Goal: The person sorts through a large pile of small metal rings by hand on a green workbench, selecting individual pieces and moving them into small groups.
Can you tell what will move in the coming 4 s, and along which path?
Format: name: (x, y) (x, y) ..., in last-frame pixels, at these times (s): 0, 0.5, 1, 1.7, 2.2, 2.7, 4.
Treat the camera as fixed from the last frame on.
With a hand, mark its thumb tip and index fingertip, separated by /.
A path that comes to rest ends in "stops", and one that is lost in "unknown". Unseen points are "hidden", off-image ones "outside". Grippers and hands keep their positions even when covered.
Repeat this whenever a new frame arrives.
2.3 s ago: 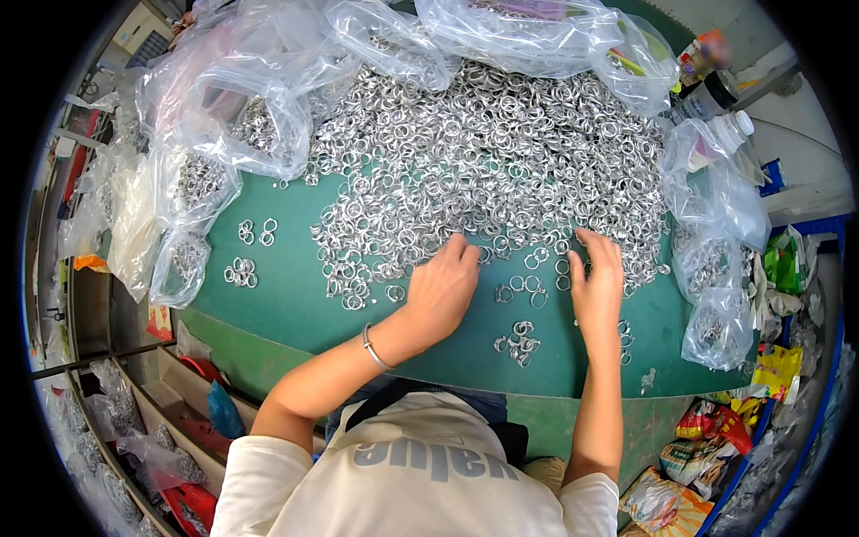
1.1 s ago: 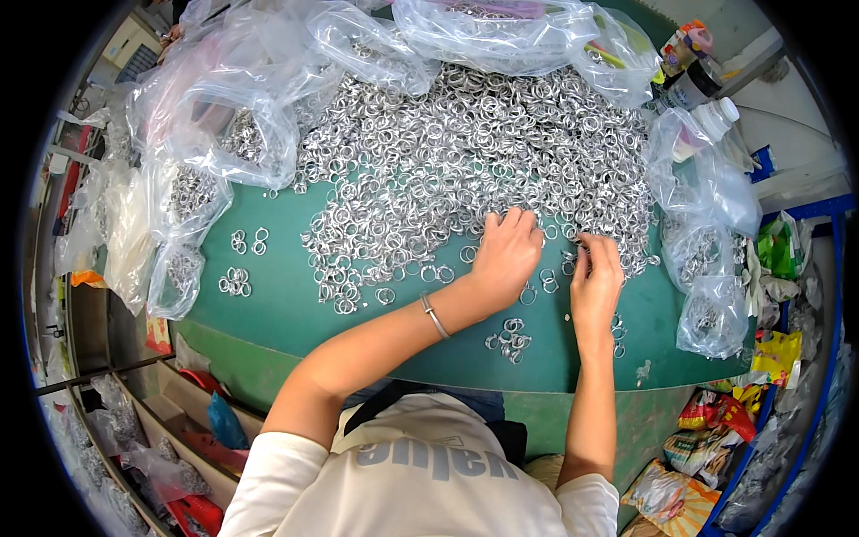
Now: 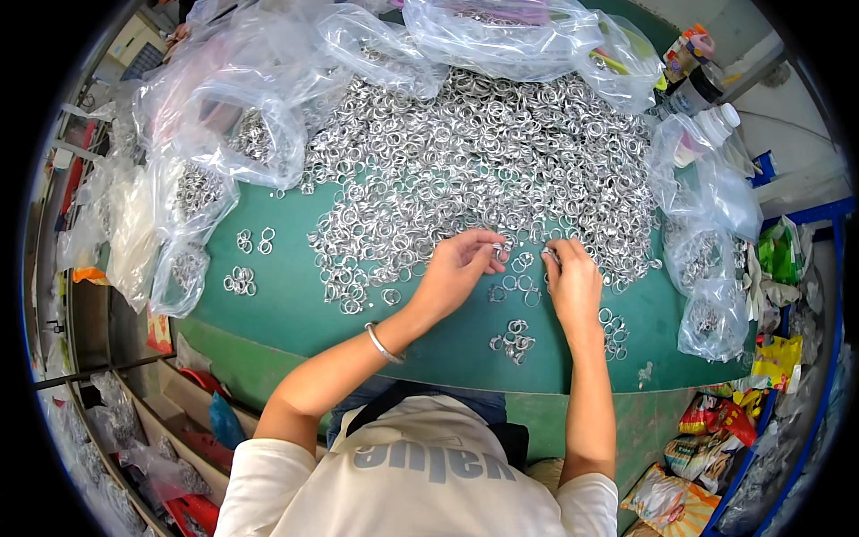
silver metal ring: (501, 252) (510, 269) (510, 276) (506, 283) (508, 287) (506, 295) (509, 307)
small bunch of silver rings: (549, 254) (541, 269) (543, 286) (534, 292) (538, 299) (534, 311) (538, 319)
left hand: (493, 247)/(503, 240) (499, 264)/(510, 255) (500, 283)/(509, 265) (496, 289)/(505, 268) (497, 294)/(506, 276) (496, 304)/(505, 286) (497, 310)/(508, 296)
right hand: (549, 256)/(552, 243) (524, 265)/(518, 260) (520, 277)/(516, 276) (515, 285)/(511, 288) (519, 292)/(516, 293) (507, 302)/(516, 305) (513, 310)/(520, 303)

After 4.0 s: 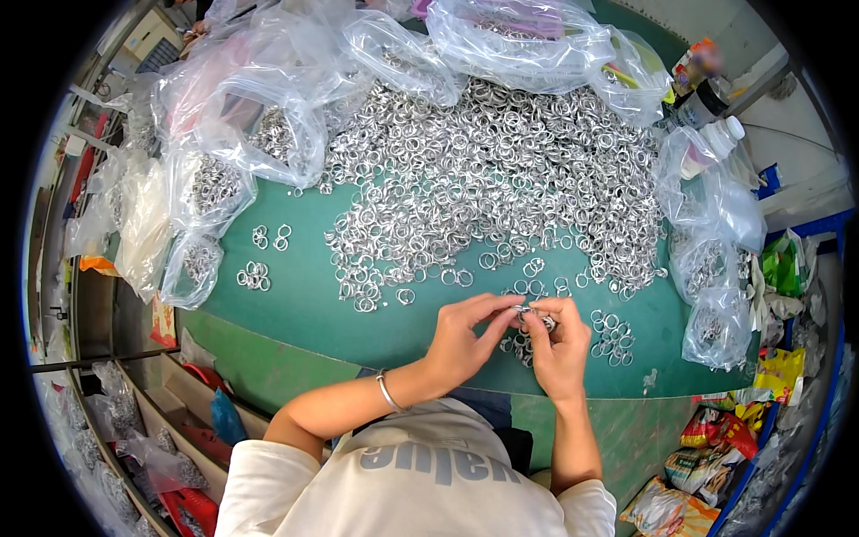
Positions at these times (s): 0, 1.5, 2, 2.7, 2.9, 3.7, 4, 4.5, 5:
silver metal ring: (521, 310) (509, 328) (507, 336) (509, 338) (510, 339) (514, 329) hidden hidden hidden
small bunch of silver rings: (548, 322) (536, 344) hidden hidden hidden hidden (536, 352) (565, 343) (566, 336)
left hand: (508, 312)/(519, 299) (500, 327)/(510, 323) (502, 342)/(511, 332) (498, 332)/(508, 338) (496, 328)/(512, 334) (506, 339)/(515, 307) (502, 337)/(501, 289) (491, 330)/(493, 288) (491, 336)/(500, 301)
right hand: (524, 313)/(531, 306) (519, 331)/(519, 325) (518, 338)/(516, 329) (510, 340)/(512, 334) (517, 342)/(519, 337) (529, 311)/(502, 309) (545, 330)/(528, 326) (554, 341)/(555, 336) (557, 337)/(556, 322)

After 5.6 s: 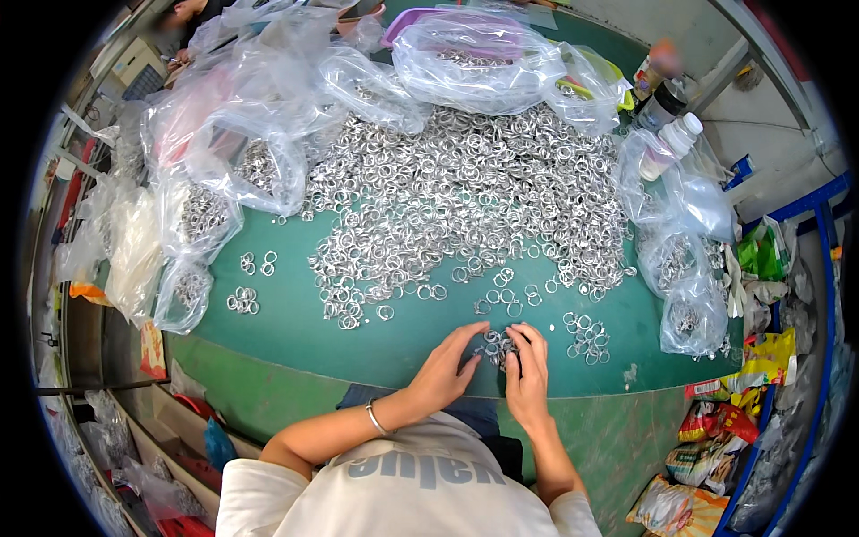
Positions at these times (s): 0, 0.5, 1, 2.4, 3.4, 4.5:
silver metal ring: hidden hidden hidden hidden (441, 287) (485, 288)
left hand: (478, 358)/(485, 324) (437, 304)/(435, 283) (420, 306)/(429, 287) (388, 294)/(396, 269) (371, 287)/(373, 265) (418, 354)/(419, 334)
right hand: (508, 355)/(508, 331) (475, 300)/(475, 272) (509, 271)/(509, 254) (439, 352)/(428, 318) (440, 302)/(436, 278) (477, 301)/(479, 279)

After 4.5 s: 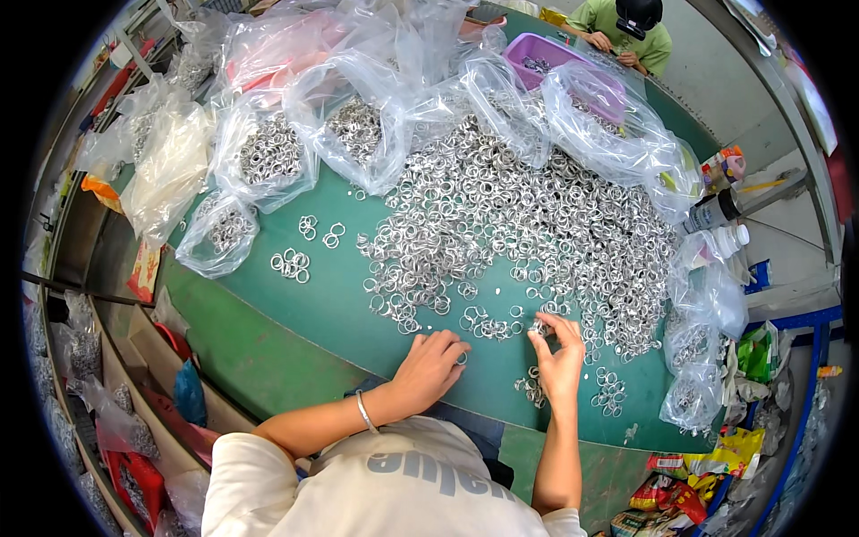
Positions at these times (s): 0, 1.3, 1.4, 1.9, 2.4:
left hand: (460, 369)/(468, 351) (471, 384)/(483, 363) stops
right hand: (528, 335)/(537, 316) (569, 318)/(575, 312) (567, 314)/(571, 310) (581, 320)/(586, 316) (517, 303)/(542, 272)

